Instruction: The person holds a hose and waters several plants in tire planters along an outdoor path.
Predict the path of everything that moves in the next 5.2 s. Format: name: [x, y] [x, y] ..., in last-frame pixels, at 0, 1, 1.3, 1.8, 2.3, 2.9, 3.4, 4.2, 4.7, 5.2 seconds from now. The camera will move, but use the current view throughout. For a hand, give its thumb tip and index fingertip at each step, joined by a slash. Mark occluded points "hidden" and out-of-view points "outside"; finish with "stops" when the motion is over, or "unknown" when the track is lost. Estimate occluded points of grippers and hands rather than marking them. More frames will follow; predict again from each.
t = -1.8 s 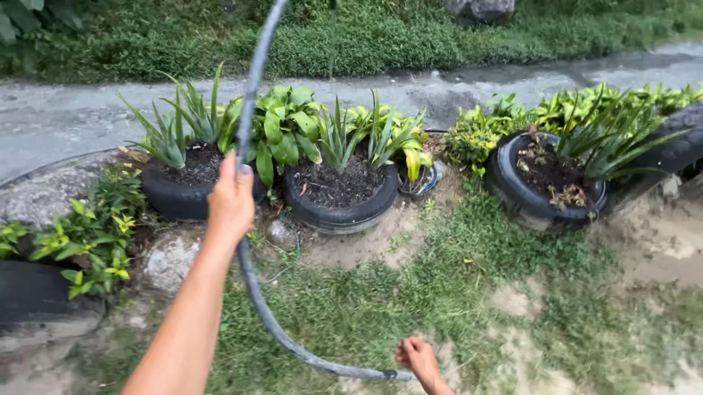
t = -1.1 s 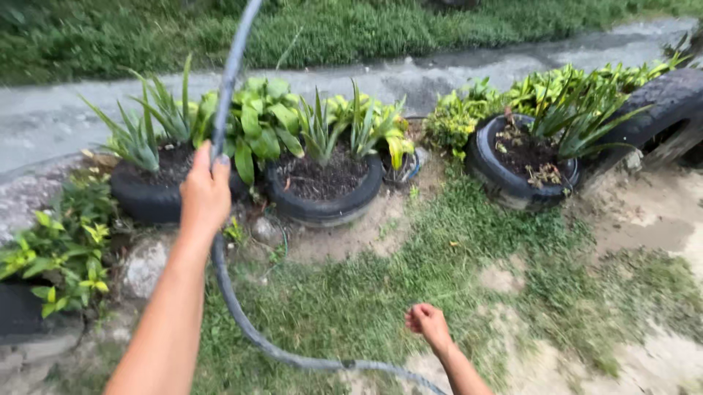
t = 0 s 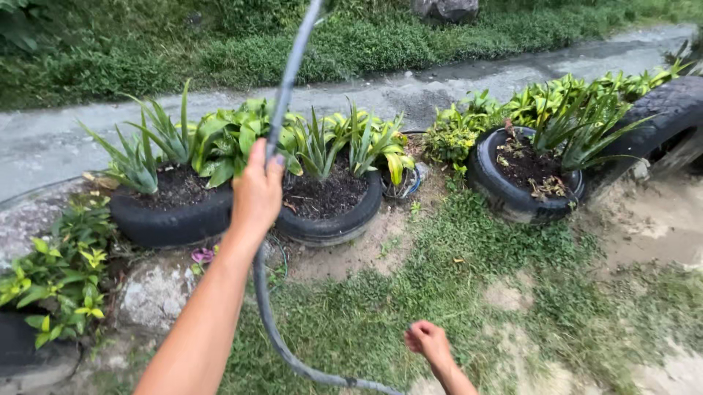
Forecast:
dark gray garden hose: [271, 148] [300, 154] [293, 153] [277, 144] [271, 167] [269, 166] [283, 158] [286, 159] [291, 172] [296, 161]
left hand: [277, 160]/[273, 146] [300, 176]/[288, 159] [297, 172]/[284, 152] [281, 164]/[261, 131] [272, 178]/[258, 151] [279, 185]/[262, 162] [291, 176]/[273, 155] [294, 179]/[282, 165] [296, 190]/[281, 176] [299, 173]/[285, 158]
right hand: [410, 322]/[406, 328] [274, 278]/[264, 258] [314, 200]/[294, 186] [313, 151]/[301, 151] [324, 188]/[317, 190] [266, 284]/[257, 273] [286, 280]/[278, 276] [274, 274]/[264, 271] [279, 282]/[268, 279] [289, 274]/[280, 274]

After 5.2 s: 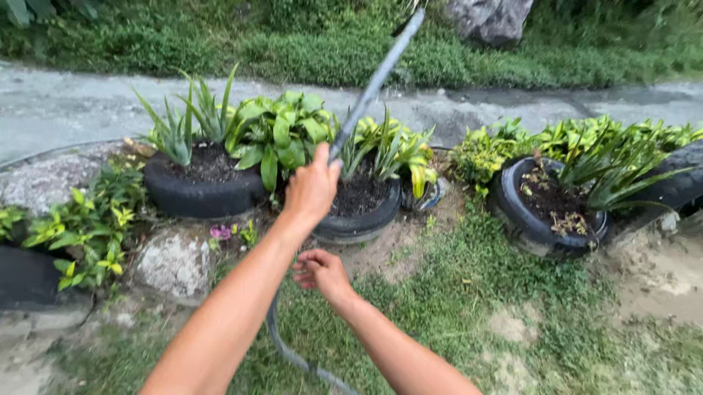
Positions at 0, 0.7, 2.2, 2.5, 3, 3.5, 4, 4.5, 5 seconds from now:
dark gray garden hose: [335, 150] [299, 185] [199, 260] [202, 296] [232, 322] [297, 275] [348, 283] [373, 299] [383, 309]
left hand: [337, 161]/[325, 146] [300, 197]/[288, 181] [171, 285]/[169, 280] [152, 332]/[142, 335] [177, 369]/[183, 353] [245, 332]/[261, 294] [304, 325]/[320, 287] [324, 350]/[347, 312] [330, 361]/[355, 321]
right hand: [308, 258]/[299, 258] [396, 161]/[386, 161] [315, 146]/[300, 154] [382, 138]/[366, 145] [366, 152]/[354, 158] [366, 150]/[357, 155] [384, 157]/[385, 163] [396, 190]/[389, 200] [402, 210]/[397, 216]

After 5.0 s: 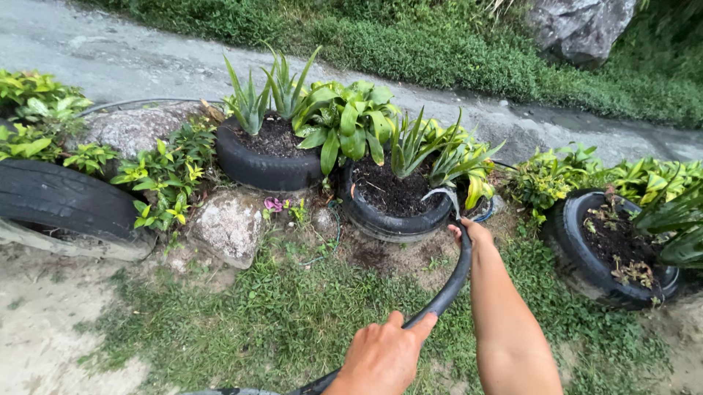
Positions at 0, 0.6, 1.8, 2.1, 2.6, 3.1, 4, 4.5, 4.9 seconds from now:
dark gray garden hose: [437, 307] [455, 302] [455, 312] [449, 313] [456, 317] [458, 324] [433, 288] [430, 304] [443, 318]
left hand: [404, 346]/[430, 313] [425, 340]/[450, 305] [424, 354]/[451, 314] [423, 365]/[449, 320] [424, 368]/[448, 325] [439, 381]/[450, 332] [408, 325]/[425, 291] [408, 333]/[421, 308] [420, 344]/[440, 318]
right hand: [460, 213]/[453, 219] [484, 204]/[479, 206] [482, 205]/[473, 211] [477, 204]/[470, 208] [479, 208]/[470, 214] [479, 204]/[472, 208] [460, 195]/[452, 201] [464, 228]/[458, 232] [485, 226]/[477, 228]

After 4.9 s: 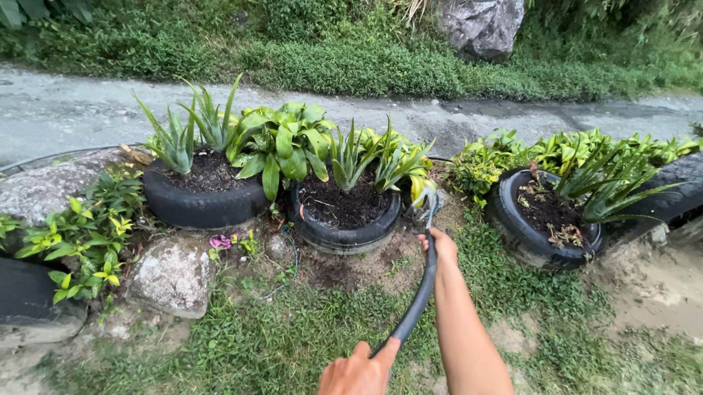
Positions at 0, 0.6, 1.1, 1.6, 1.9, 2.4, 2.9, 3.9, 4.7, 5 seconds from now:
dark gray garden hose: [403, 329] [401, 336] [400, 338] [395, 338] [396, 338] [394, 337] [394, 336] stops
left hand: [376, 368]/[394, 335] [379, 386]/[392, 345] [377, 385]/[390, 348] [373, 381]/[388, 344] [372, 381]/[389, 345] [374, 379]/[388, 343] [375, 382]/[388, 344] [371, 382]/[383, 345] [375, 376]/[388, 340] [376, 375]/[390, 340]
right hand: [432, 227]/[425, 230] [422, 237]/[416, 242] [424, 241]/[418, 246] [425, 239]/[420, 243] [423, 239]/[418, 242] [423, 237]/[415, 242] [421, 237]/[415, 241] stops

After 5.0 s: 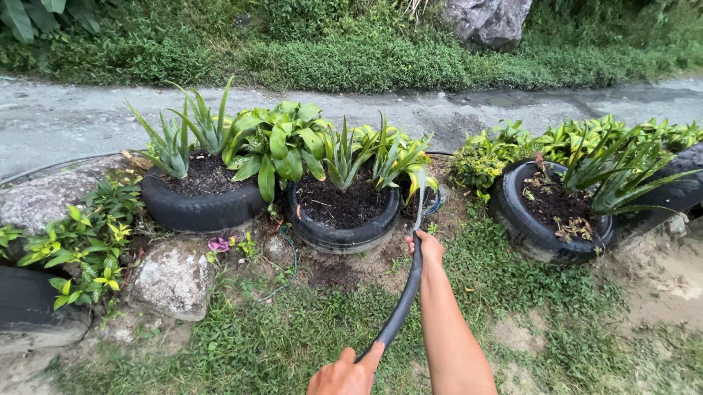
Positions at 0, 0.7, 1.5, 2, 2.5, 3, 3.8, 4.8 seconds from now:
dark gray garden hose: [389, 332] [390, 333] [387, 338] [371, 328] [342, 330] [314, 341] [307, 342] [263, 325]
left hand: [365, 378]/[380, 342] [364, 383]/[380, 343] [362, 387]/[377, 352] [347, 387]/[358, 342] [313, 394]/[324, 346] outside/[287, 364] outside/[277, 365] outside/[222, 350]
right hand: [418, 230]/[413, 234] [420, 229]/[415, 233] [410, 231]/[403, 235] [395, 225]/[390, 230] [377, 219]/[372, 226] [363, 221]/[357, 224] [352, 231]/[342, 238] [313, 211]/[306, 218]

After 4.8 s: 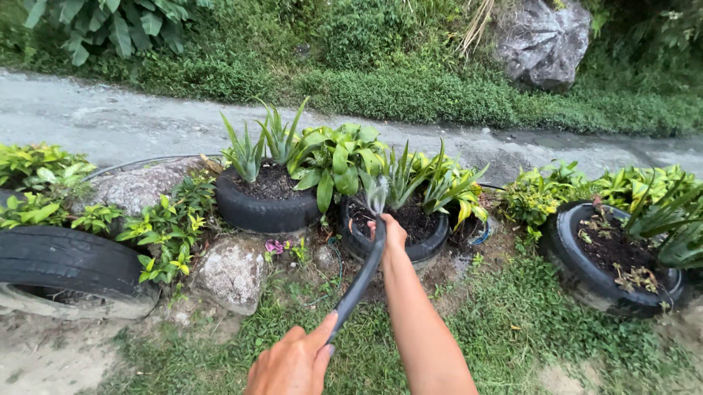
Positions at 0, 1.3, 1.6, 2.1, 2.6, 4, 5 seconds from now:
dark gray garden hose: [345, 307] [355, 315] [358, 318] [362, 315] [347, 323] [305, 356] [351, 352]
left hand: [326, 354]/[332, 314] [342, 363]/[344, 321] [345, 369]/[346, 329] [348, 365]/[350, 325] [331, 367]/[331, 330] outside/[284, 363] [329, 389]/[337, 354]
right hand: [383, 214]/[376, 221] [387, 219]/[381, 223] [389, 222]/[382, 229] [392, 221]/[385, 226] [389, 226]/[380, 232] [357, 252]/[349, 258] [410, 264]/[402, 268]

